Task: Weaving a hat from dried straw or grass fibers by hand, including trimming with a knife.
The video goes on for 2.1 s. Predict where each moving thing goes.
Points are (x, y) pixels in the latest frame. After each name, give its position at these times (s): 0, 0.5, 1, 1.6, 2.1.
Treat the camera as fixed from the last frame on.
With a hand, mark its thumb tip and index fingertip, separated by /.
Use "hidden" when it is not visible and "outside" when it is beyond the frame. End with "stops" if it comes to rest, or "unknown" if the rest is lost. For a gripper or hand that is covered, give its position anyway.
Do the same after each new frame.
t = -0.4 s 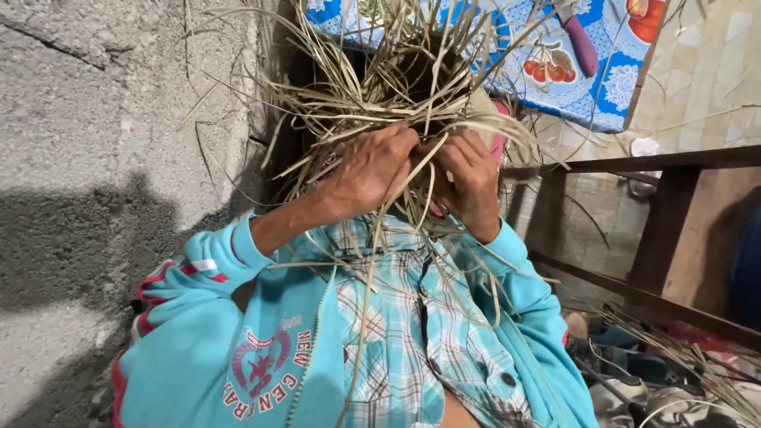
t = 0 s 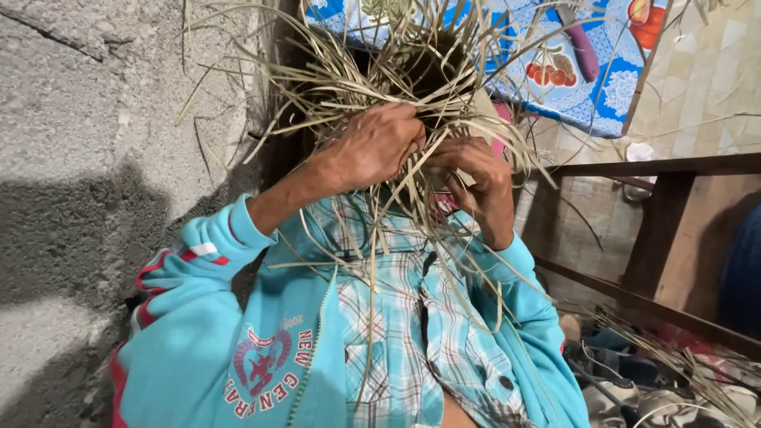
left hand: (413, 137)/(412, 147) (420, 148)/(407, 158) (408, 151)/(412, 153) (414, 168)/(420, 163) (420, 153)/(427, 153)
right hand: (432, 168)/(427, 167) (431, 178)/(421, 171) (430, 185)/(430, 183) (440, 157)/(437, 163) (434, 155)/(437, 143)

